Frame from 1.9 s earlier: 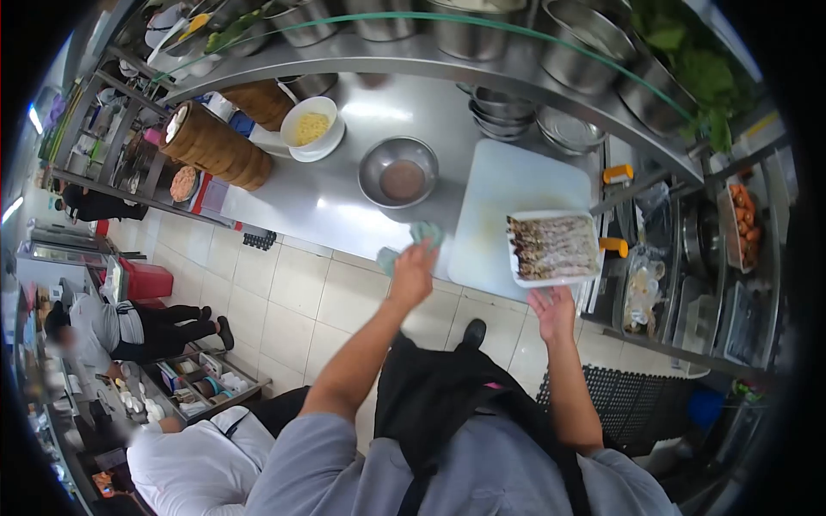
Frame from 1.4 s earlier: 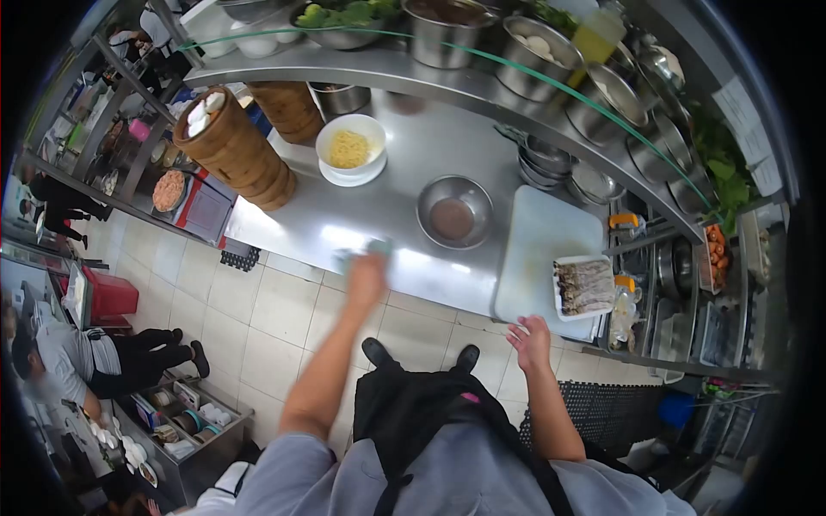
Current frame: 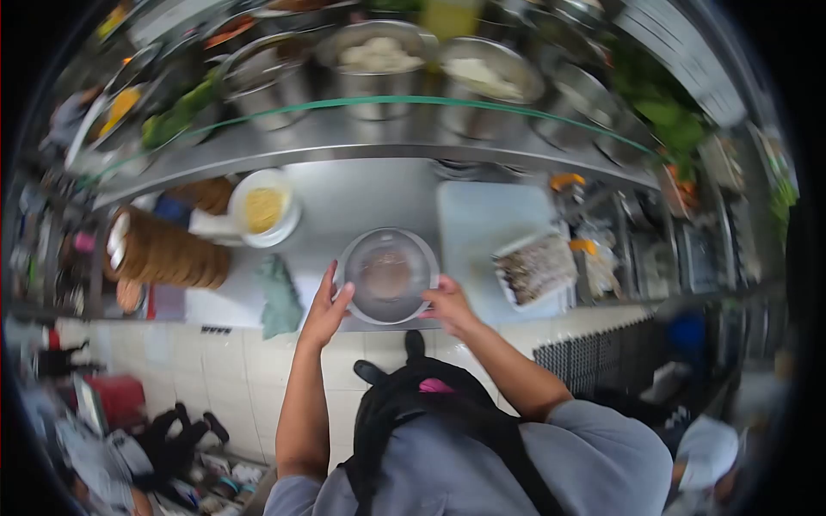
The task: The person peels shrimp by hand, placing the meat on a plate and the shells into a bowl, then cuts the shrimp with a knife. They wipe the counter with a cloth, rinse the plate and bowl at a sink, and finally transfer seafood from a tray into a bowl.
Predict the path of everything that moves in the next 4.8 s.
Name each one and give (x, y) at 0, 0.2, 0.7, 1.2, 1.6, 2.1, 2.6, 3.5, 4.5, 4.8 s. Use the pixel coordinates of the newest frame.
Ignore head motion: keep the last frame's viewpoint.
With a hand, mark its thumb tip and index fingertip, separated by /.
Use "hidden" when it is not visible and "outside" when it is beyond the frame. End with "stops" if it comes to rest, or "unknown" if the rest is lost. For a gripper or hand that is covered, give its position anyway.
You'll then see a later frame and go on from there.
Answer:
white tray of shrimp: (534, 268) (534, 268) (534, 270) (364, 317) (181, 354) (118, 270) (139, 182) (258, 61) (278, 32) (279, 26)
small steel bowl: (387, 276) (386, 284) (320, 343) (225, 379) (166, 393) (123, 374) (104, 294) (167, 106) (257, 6) (260, 19)
left hand: (337, 286)/(325, 264) (362, 304)/(357, 276) (308, 368)/(295, 340) (222, 404)/(211, 388) (170, 413)/(160, 403) (128, 391)/(122, 385) (101, 312)/(98, 303) (156, 115)/(157, 109) (253, 3)/outside (254, 13)/(259, 12)
right hand: (421, 289)/(422, 280) (483, 303)/(478, 300) (542, 289)/(544, 283) (397, 337)/(391, 314) (197, 351)/(192, 342) (128, 271)/(129, 266) (142, 186)/(146, 182) (262, 68)/(266, 65) (280, 41)/(284, 39) (281, 34)/(286, 31)

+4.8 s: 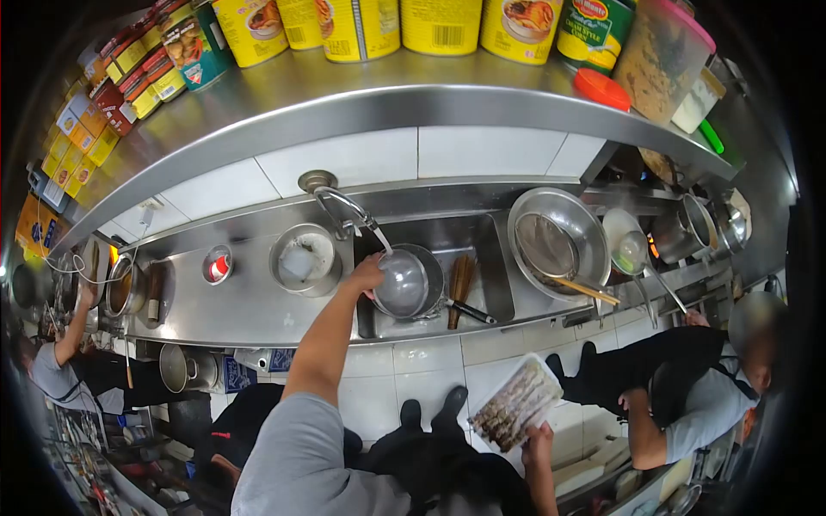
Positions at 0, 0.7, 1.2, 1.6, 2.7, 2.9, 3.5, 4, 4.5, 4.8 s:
white tray of shrimp: (515, 402) (521, 362) (514, 345) (497, 333) (548, 375) (571, 440) outside outside outside outside
small steel bowl: (399, 284) (406, 264) (403, 283) (388, 268) (458, 319) (497, 335) (622, 499) (706, 475) (711, 481) (711, 481)
left hand: (382, 268)/(385, 253) (389, 242)/(390, 233) (367, 280)/(368, 277) (370, 254)/(363, 251) (440, 306)/(459, 302) (474, 310)/(495, 305) (620, 480)/(627, 474) (702, 472)/(700, 469) (691, 482)/(686, 481) (659, 486)/(661, 484)
right hand: (526, 426)/(529, 410) (542, 381)/(538, 368) (536, 365)/(529, 348) (520, 354)/(513, 338) (547, 402)/(548, 398) (557, 460)/(558, 457) outside outside outside outside

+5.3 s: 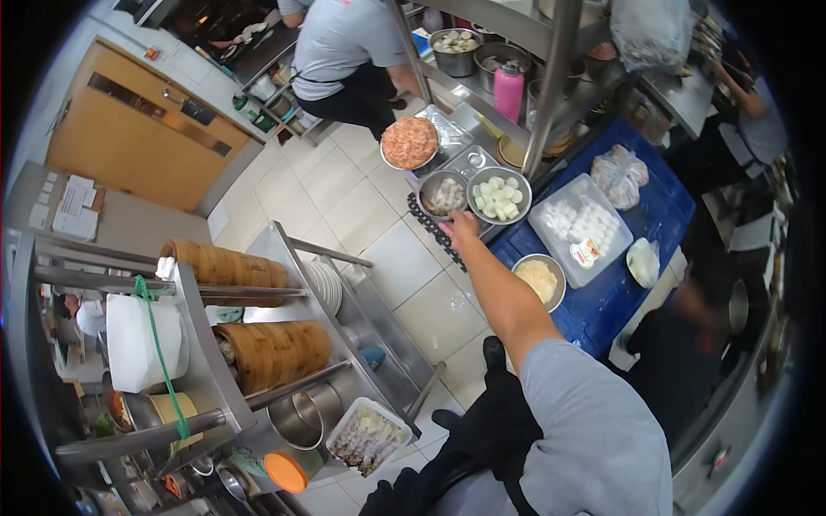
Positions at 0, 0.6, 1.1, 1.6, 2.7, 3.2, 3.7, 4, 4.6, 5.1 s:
steel shrimp bowl: (444, 195) (418, 386) (429, 487) (454, 500) outside (439, 506) (470, 481) (469, 479) (443, 497) (434, 502)
handful of raw shrimp: hidden (423, 370) (335, 489) (345, 458) (346, 474) (368, 460) hidden hidden hidden hidden
left hand: outside/(391, 511) (437, 378)/(399, 359) (331, 485)/(330, 466) (336, 449)/(329, 433) (341, 474)/(347, 469) (356, 449)/(367, 448) (382, 473)/(382, 466) (354, 462)/(349, 460) (378, 462)/(372, 459) (365, 458)/(357, 451)
right hand: (450, 210)/(455, 210) (446, 403)/(462, 403) (456, 487)/(466, 488) (478, 500)/(486, 500) outside (462, 504)/(473, 503) (489, 482)/(495, 482) (490, 479)/(495, 479) (466, 493)/(473, 493) (460, 497)/(467, 497)

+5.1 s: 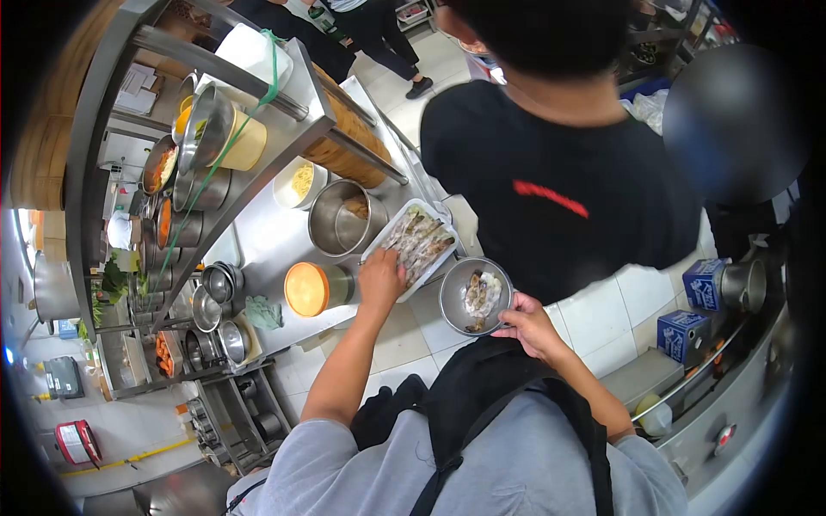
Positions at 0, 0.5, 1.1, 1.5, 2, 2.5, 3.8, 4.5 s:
steel shrimp bowl: (476, 295) (470, 282) (456, 271) (450, 270) (456, 272) (460, 285) (470, 273) (485, 269)
small clump of raw shrimp: (480, 294) (480, 294) (456, 273) (439, 280) (463, 276) (466, 279) (482, 271) (413, 246)
left hand: (401, 264)/(396, 252) (432, 272)/(427, 260) (445, 270)/(437, 267) (412, 255)/(405, 248) (451, 290)/(456, 283) (456, 293)/(463, 279) (478, 273)/(466, 266) (402, 248)/(397, 236)
right hand: (500, 309)/(508, 309) (493, 302)/(506, 301) (480, 290)/(493, 290) (474, 289)/(486, 288) (479, 289)/(491, 288) (484, 297)/(495, 294) (491, 288)/(503, 287) (506, 282)/(518, 282)

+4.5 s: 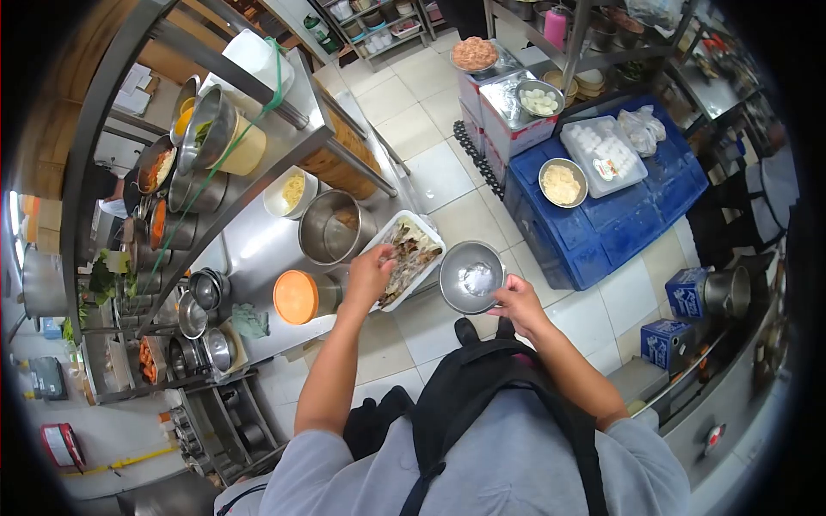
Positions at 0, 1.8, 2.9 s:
white tray of shrimp: (404, 258) (404, 258) (456, 192)
left hand: (392, 257)/(387, 245) (445, 317)/(444, 309) (418, 225)/(415, 231)
right hand: (492, 290)/(504, 290) (645, 289)/(644, 288) (484, 166)/(476, 180)

